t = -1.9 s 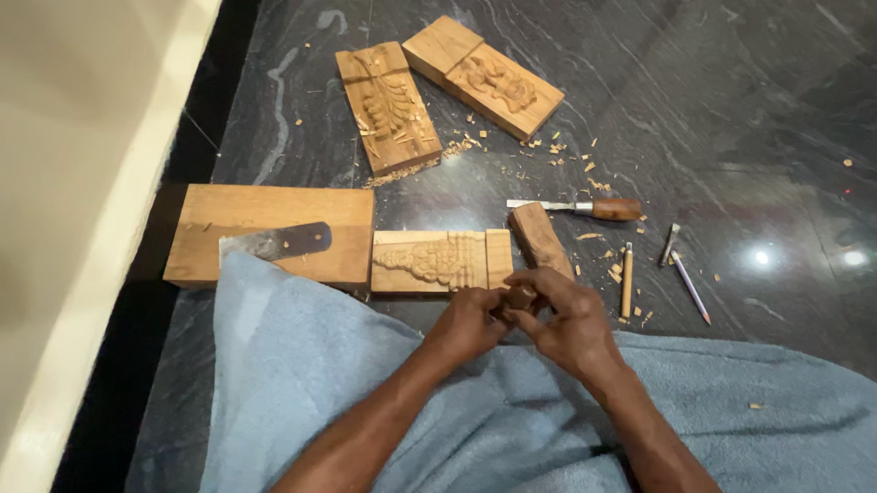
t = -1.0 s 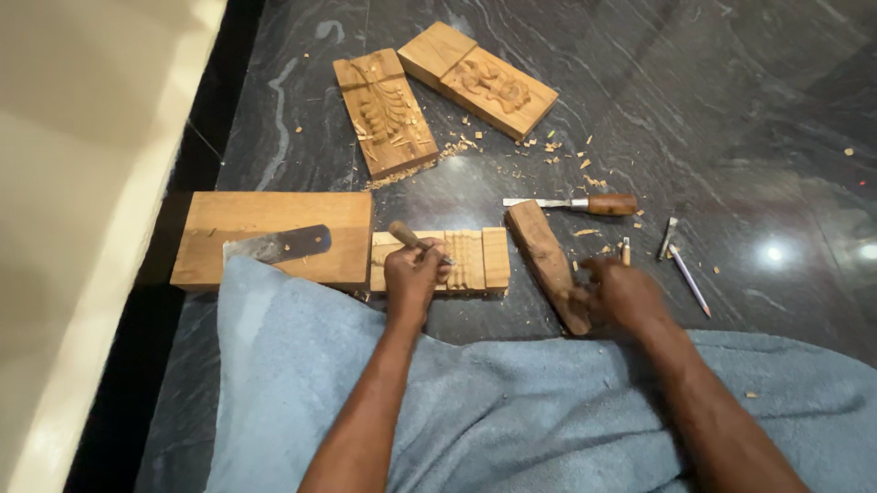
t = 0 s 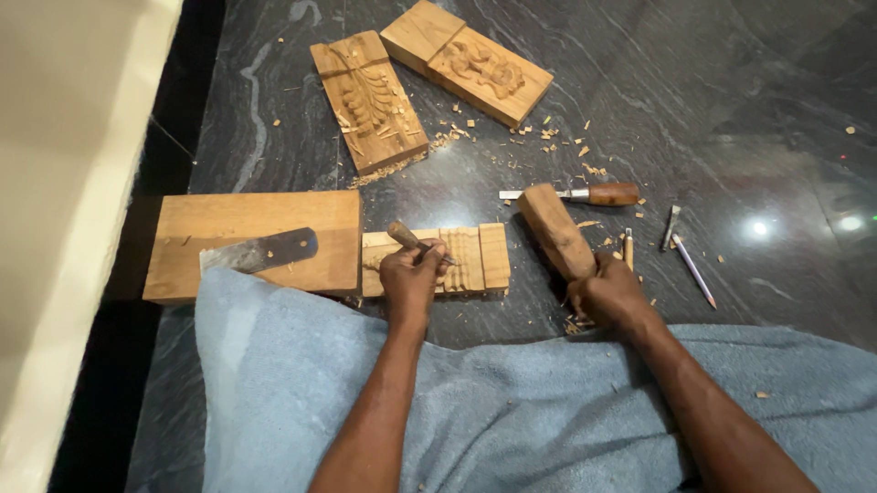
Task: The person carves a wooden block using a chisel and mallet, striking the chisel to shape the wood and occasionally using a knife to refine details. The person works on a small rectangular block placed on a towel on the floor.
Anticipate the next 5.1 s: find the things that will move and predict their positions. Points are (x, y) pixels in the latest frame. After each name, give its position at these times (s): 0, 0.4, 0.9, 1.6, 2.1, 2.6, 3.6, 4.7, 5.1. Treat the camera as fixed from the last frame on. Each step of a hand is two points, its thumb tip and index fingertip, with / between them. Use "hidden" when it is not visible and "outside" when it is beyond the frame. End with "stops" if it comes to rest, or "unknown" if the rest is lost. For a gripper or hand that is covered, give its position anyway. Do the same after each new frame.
small dark-handled carving chisel: (418, 244) (423, 244) (427, 240) (428, 238) (430, 238) (440, 236) (467, 227) (448, 234) (487, 247)
wooden club mallet: (565, 248) (616, 188) (499, 147) (407, 182) (410, 189) (418, 195) (586, 183) (556, 259) (557, 258)
left hand: (441, 248)/(443, 244) (445, 247)/(449, 245) (451, 246)/(451, 242) (451, 248)/(451, 243) (452, 247)/(454, 243) (456, 247)/(454, 245) (485, 245)/(493, 246) (466, 244)/(468, 243) (490, 253)/(485, 250)
right hand: (574, 288)/(580, 268) (585, 242)/(613, 204) (534, 200)/(536, 122) (465, 183)/(424, 141) (466, 168)/(420, 150) (462, 177)/(437, 156) (587, 229)/(613, 161) (544, 297)/(571, 264) (542, 297)/(572, 262)

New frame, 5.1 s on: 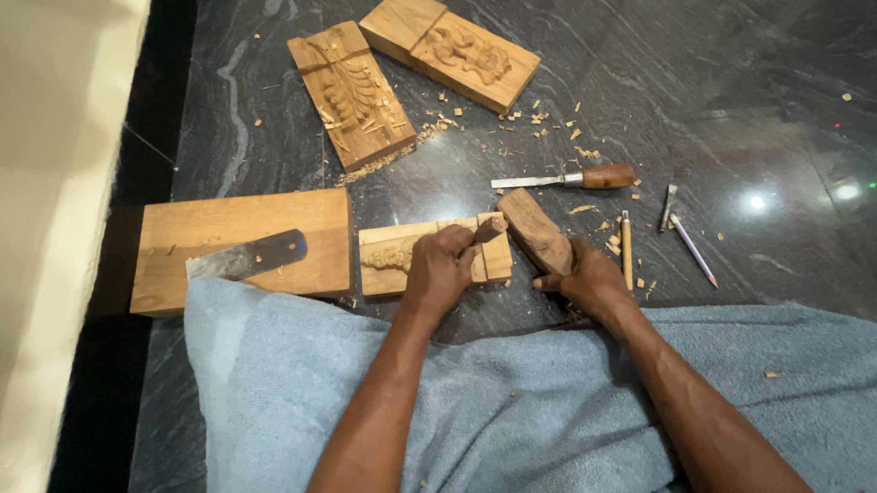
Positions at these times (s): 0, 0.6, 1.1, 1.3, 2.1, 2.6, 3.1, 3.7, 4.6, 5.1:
small dark-handled carving chisel: (474, 238) (391, 211) (518, 244) (531, 272) (496, 292) (473, 282) (471, 277) (477, 282) (473, 277) (470, 273)
left hand: (477, 245)/(472, 241) (412, 214)/(418, 208) (496, 251)/(497, 254) (509, 287)/(517, 288) (457, 283)/(425, 214) (452, 288)/(425, 209) (450, 281)/(427, 215) (457, 280)/(428, 206) stops
right hand: (533, 287)/(563, 248) (534, 282)/(568, 244) (532, 276)/(527, 246) (542, 264)/(533, 266) (495, 295)/(491, 270) (473, 289)/(473, 266) (472, 282)/(464, 270) (479, 288)/(480, 271) (472, 275)/(470, 270) (468, 273)/(465, 267)

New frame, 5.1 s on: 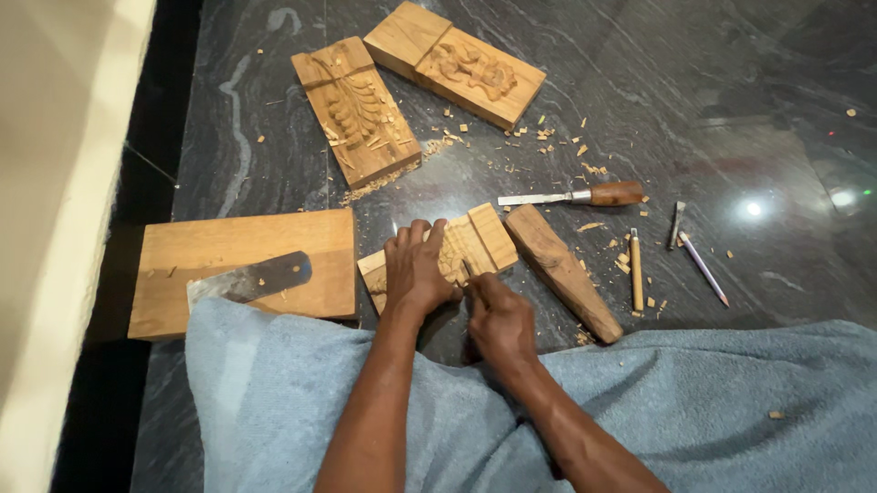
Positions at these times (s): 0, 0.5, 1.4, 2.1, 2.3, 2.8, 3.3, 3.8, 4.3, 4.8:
small dark-handled carving chisel: (478, 289) (474, 291) (477, 286) (498, 287) (493, 294) (481, 299) (479, 291) (487, 298) (482, 292) (483, 304)
right hand: (476, 289)/(473, 283) (477, 290)/(473, 279) (477, 284)/(472, 275) (495, 292)/(494, 269) (490, 298)/(488, 273) (483, 313)/(474, 288) (479, 300)/(469, 295) (488, 306)/(482, 296) (483, 289)/(477, 278) (483, 316)/(480, 294)

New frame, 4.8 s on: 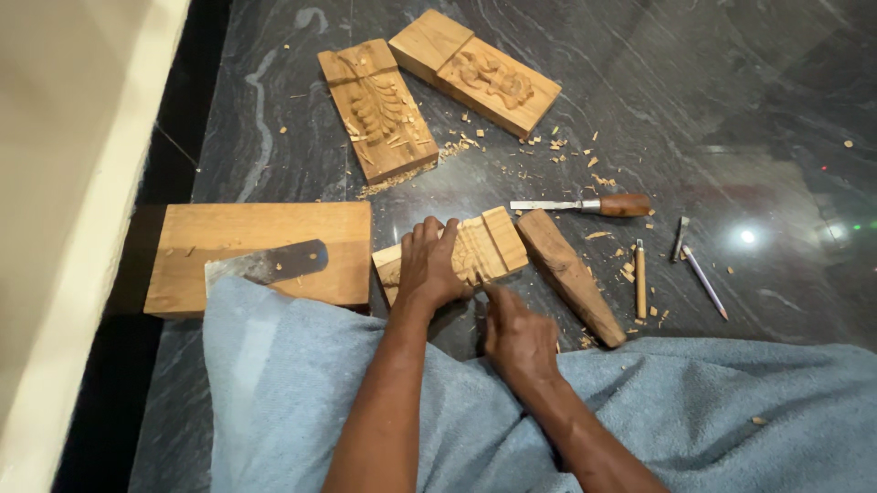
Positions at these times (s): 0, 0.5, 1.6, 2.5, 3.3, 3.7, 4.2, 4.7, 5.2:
small dark-handled carving chisel: (491, 299) (486, 293) (485, 293) (486, 295) (483, 290) (519, 269) (490, 290) (485, 295) (491, 291)
right hand: (490, 310)/(488, 288) (485, 319)/(480, 287) (486, 307)/(480, 286) (490, 307)/(480, 286) (490, 298)/(477, 287) (519, 267)/(506, 250) (499, 301)/(482, 278) (482, 316)/(481, 291) (499, 303)/(489, 277)

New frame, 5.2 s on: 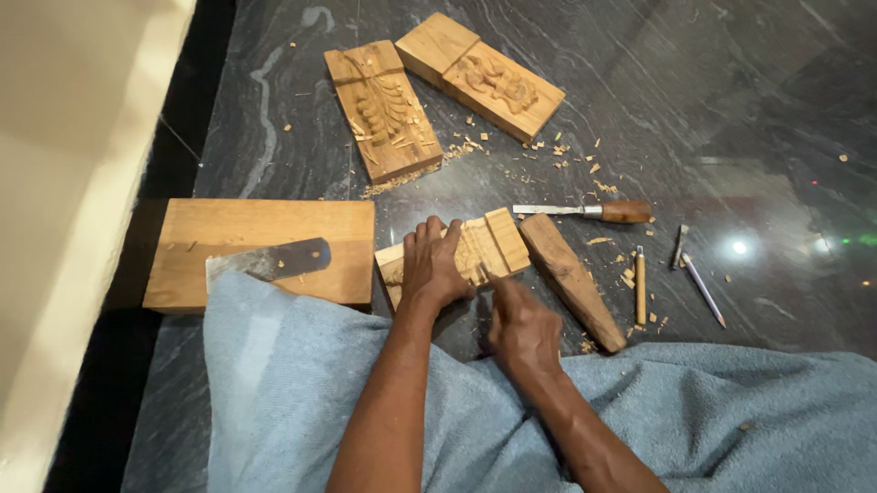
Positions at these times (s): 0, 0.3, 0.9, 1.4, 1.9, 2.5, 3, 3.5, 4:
small dark-handled carving chisel: (495, 290) (489, 290) (505, 260) (512, 273) (503, 273) (503, 255) (572, 282) (588, 275) (580, 274)
left hand: (473, 292)/(458, 222) (472, 292)/(459, 221) (473, 292)/(461, 223) (473, 293)/(462, 224) (471, 294)/(462, 222) (473, 294)/(464, 224) (475, 297)/(461, 218) (454, 288)/(452, 228) (439, 273)/(458, 223)
right hand: (501, 302)/(493, 277) (496, 300)/(485, 279) (507, 270)/(490, 261) (509, 278)/(503, 265) (508, 282)/(496, 269) (505, 265)/(491, 258) (571, 281)/(574, 268) (584, 276)/(585, 265) (575, 273)/(577, 264)

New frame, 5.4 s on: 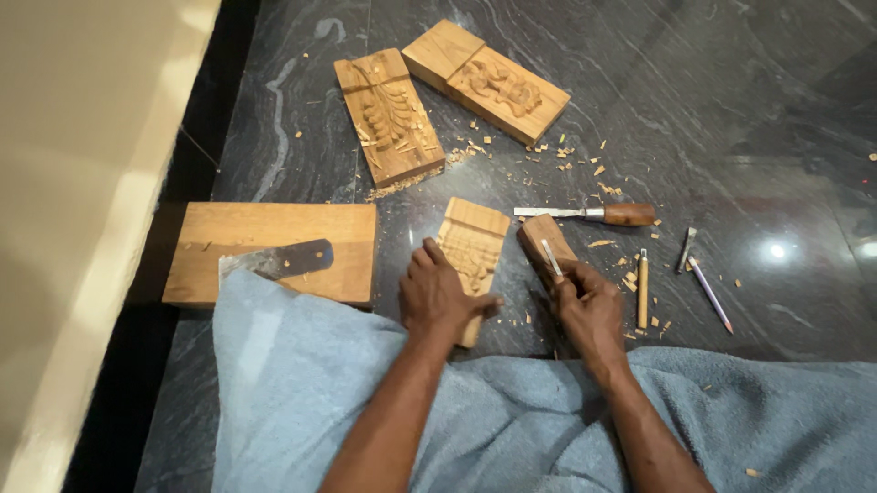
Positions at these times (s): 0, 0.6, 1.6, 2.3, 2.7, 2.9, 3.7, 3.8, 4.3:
small pale carved wooden block: (460, 268) (469, 278) (463, 282) stops
small dark-handled carving chisel: (559, 274) (500, 278) (487, 285) (483, 282) (496, 281) (486, 285) (490, 287) (490, 288) (484, 285)
left hand: (501, 306)/(424, 240) (455, 214)/(449, 190) (470, 222)/(465, 208) (469, 223)/(464, 210) (465, 221)/(465, 208) (465, 226)/(465, 208) (472, 225)/(465, 210) stops
right hand: (563, 280)/(558, 266) (498, 283)/(489, 257) (487, 297)/(478, 277) (486, 288)/(478, 274) (502, 294)/(493, 271) (491, 297)/(482, 278) (492, 297)/(488, 284) (494, 294)/(487, 285) (490, 293)/(482, 278)

